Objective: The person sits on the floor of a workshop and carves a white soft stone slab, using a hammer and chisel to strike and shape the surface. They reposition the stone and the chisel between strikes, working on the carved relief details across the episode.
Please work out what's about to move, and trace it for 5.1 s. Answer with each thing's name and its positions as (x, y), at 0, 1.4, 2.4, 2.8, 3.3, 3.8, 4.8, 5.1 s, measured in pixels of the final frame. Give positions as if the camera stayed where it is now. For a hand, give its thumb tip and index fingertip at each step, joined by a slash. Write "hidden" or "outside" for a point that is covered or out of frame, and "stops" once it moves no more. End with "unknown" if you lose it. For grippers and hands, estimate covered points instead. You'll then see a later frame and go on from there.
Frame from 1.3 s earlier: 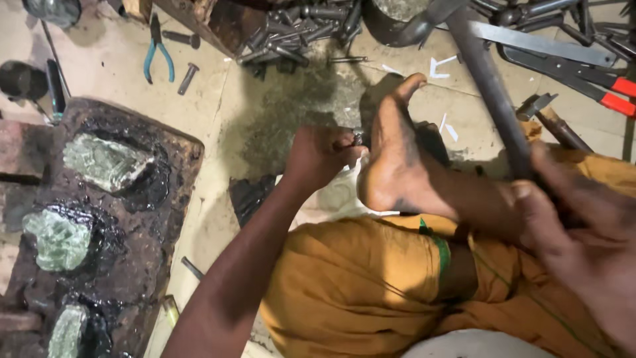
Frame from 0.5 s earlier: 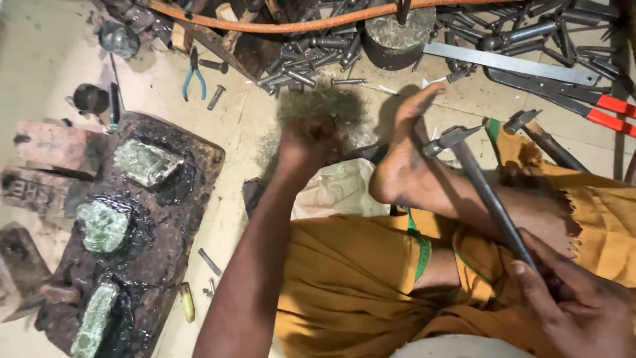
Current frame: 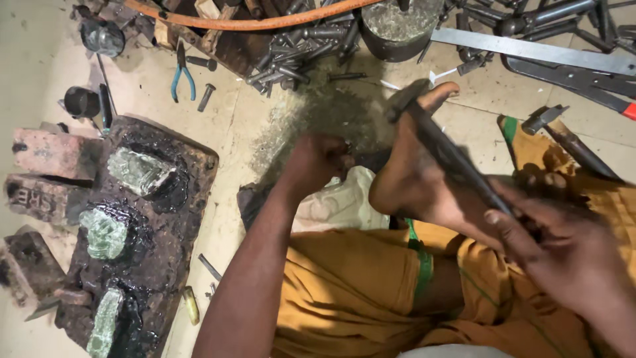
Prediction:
long dark-handled hammer: (452, 159) (420, 162) (432, 155) (415, 164) (515, 152) (446, 168) (499, 103) (467, 102)
short steel chisel: (346, 154) (350, 157) (354, 159) (354, 158) (355, 159) (367, 158) (356, 158) (351, 158)
left hand: (351, 159)/(343, 161) (353, 158)/(352, 155) (360, 160)/(356, 150) (361, 160)/(356, 154) (357, 162)/(353, 156) (370, 163)/(372, 150) (363, 156)/(357, 152) (354, 156)/(346, 154)
right hand: (499, 224)/(497, 189) (490, 209)/(486, 185) (465, 208)/(467, 184) (458, 225)/(456, 195) (517, 192)/(526, 154) (483, 213)/(482, 192) (508, 191)/(499, 176) (480, 190)/(481, 161)

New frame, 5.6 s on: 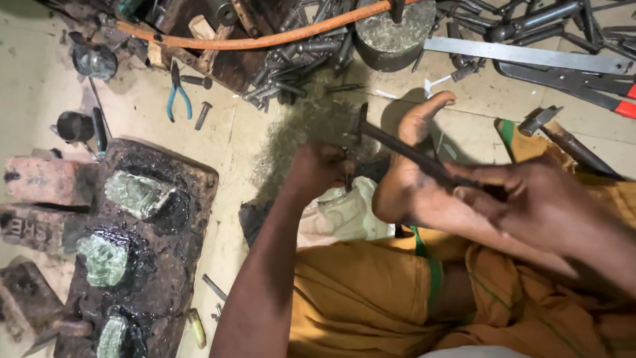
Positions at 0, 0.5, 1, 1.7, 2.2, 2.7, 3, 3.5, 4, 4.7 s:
long dark-handled hammer: (412, 155) (446, 71) (411, 161) (419, 131) (409, 161) (451, 79) (456, 70) (404, 150) (426, 118) (449, 109)
short steel chisel: (348, 173) (345, 175) (344, 175) (340, 172) (345, 170) (347, 168) (346, 171) (343, 177) (343, 175) (364, 156)
left hand: (350, 166)/(345, 166) (346, 171)/(343, 174) (348, 177)/(347, 172) (343, 174)/(340, 169) (349, 167)/(349, 162) (343, 160)/(343, 159) (348, 163)/(343, 169) (347, 168)/(341, 172) (348, 168)/(341, 173) (358, 160)/(362, 155)
right hand: (476, 204)/(467, 179) (488, 151)/(482, 118) (466, 208)/(458, 175) (475, 208)/(472, 188) (474, 220)/(471, 188) (486, 160)/(478, 136) (485, 146)/(472, 125) (466, 165)/(461, 164) (480, 155)/(463, 134) (499, 167)/(489, 152)

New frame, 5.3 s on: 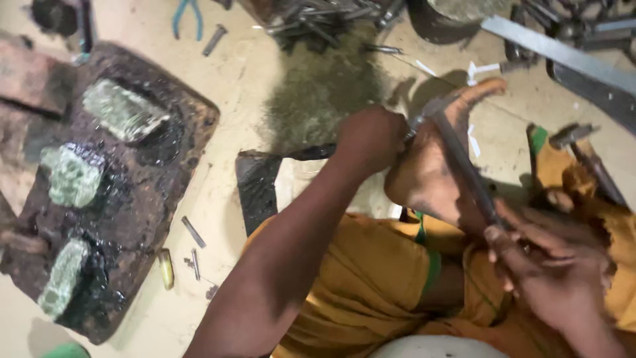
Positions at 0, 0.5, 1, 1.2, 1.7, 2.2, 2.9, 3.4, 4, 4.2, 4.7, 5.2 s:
long dark-handled hammer: (462, 164) (527, 123) (534, 82) (427, 162) (438, 172) (477, 154) (455, 166) (476, 169) (489, 226) (572, 250) outside (564, 160)
short steel chisel: (406, 137) (352, 112) (361, 129) (360, 130) (366, 134) (370, 136) (385, 135) (364, 96) (239, 89) (197, 192) hidden hidden
left hand: (398, 147)/(395, 137) (355, 130)/(346, 123) (360, 141)/(351, 135) (362, 141)/(346, 138) (360, 145)/(351, 138) (370, 150)/(357, 139) (379, 149)/(373, 140) (365, 98)/(351, 92) (255, 87)/(250, 95) (212, 189)/(208, 187) (295, 271)/(292, 272) (288, 278)/(273, 258)
right hand: (506, 230)/(508, 200) (523, 196)/(543, 145) (516, 203)/(541, 143) (467, 213)/(465, 175) (480, 209)/(484, 174) (483, 217)/(496, 191) (473, 222)/(483, 193) (480, 231)/(494, 190) (517, 276)/(521, 241) (523, 274)/(533, 239) (465, 226)/(477, 193) (619, 292)/outside

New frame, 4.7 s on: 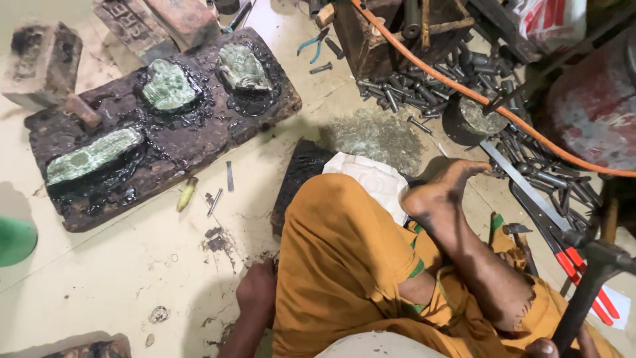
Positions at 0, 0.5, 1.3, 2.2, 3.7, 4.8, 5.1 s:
long dark-handled hammer: (581, 303) (513, 236) (446, 171) (446, 207) (392, 272) stops
white carved stone slab: (366, 184) (366, 184) (366, 184) (366, 184) (366, 184) (329, 178) (329, 176)
left hand: (276, 268)/(270, 270) (285, 258)/(277, 238) (354, 229)/(354, 212) (367, 236)/(356, 197) (237, 155)/(232, 128) (297, 179)/(288, 156) (290, 170)/(284, 149)
right hand: (441, 261)/(454, 242) (533, 315)/(556, 304) (440, 189)/(448, 183) (438, 232)/(435, 224) (398, 277)/(396, 271) (373, 199)/(385, 185) (377, 181)/(384, 179)

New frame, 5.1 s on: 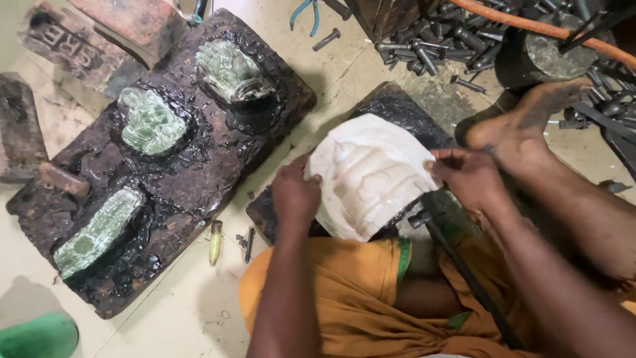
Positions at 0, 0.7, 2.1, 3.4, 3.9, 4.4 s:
long dark-handled hammer: (462, 273) (462, 273) hidden (480, 207) (501, 203) (526, 198)
thin steel chisel: (249, 245) (249, 245) (249, 245) (249, 245) (218, 221) hidden
white carved stone slab: (370, 176) (363, 170) (368, 171) (362, 161) (361, 172) (361, 172)
left hand: (317, 175)/(304, 151) (318, 176)/(296, 152) (372, 213)/(375, 156) (377, 201)/(378, 148) (236, 223)/(230, 218) (294, 190)/(291, 180)
right hand: (426, 164)/(430, 156) (418, 151)/(423, 135) (413, 222)/(421, 179) (450, 221)/(448, 198) (474, 215)/(470, 191) (558, 256)/(555, 212)

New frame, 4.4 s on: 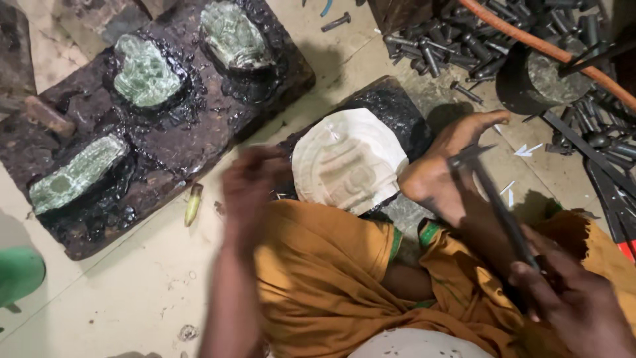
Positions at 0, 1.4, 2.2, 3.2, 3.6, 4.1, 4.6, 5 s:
long dark-handled hammer: (502, 214) (474, 162) (469, 179) (494, 165) (476, 181) (482, 171) (472, 178) (503, 201)
thin steel chisel: hidden (387, 161) (382, 166) (375, 161) (381, 164) (386, 163) (390, 162) (390, 148)
left hand: (280, 169)/(278, 158) (382, 168)/(389, 167) (378, 172)/(383, 174) (374, 169)/(374, 167) (382, 171)/(381, 171) (387, 171)/(385, 167) (392, 169)/(387, 163) (388, 146)/(387, 143)
right hand: (520, 273)/(526, 232) (500, 232)/(495, 190) (495, 248)/(497, 214) (527, 237)/(537, 202) (506, 239)/(508, 202) (497, 236)/(497, 202) (492, 238)/(492, 210) (514, 277)/(522, 247)

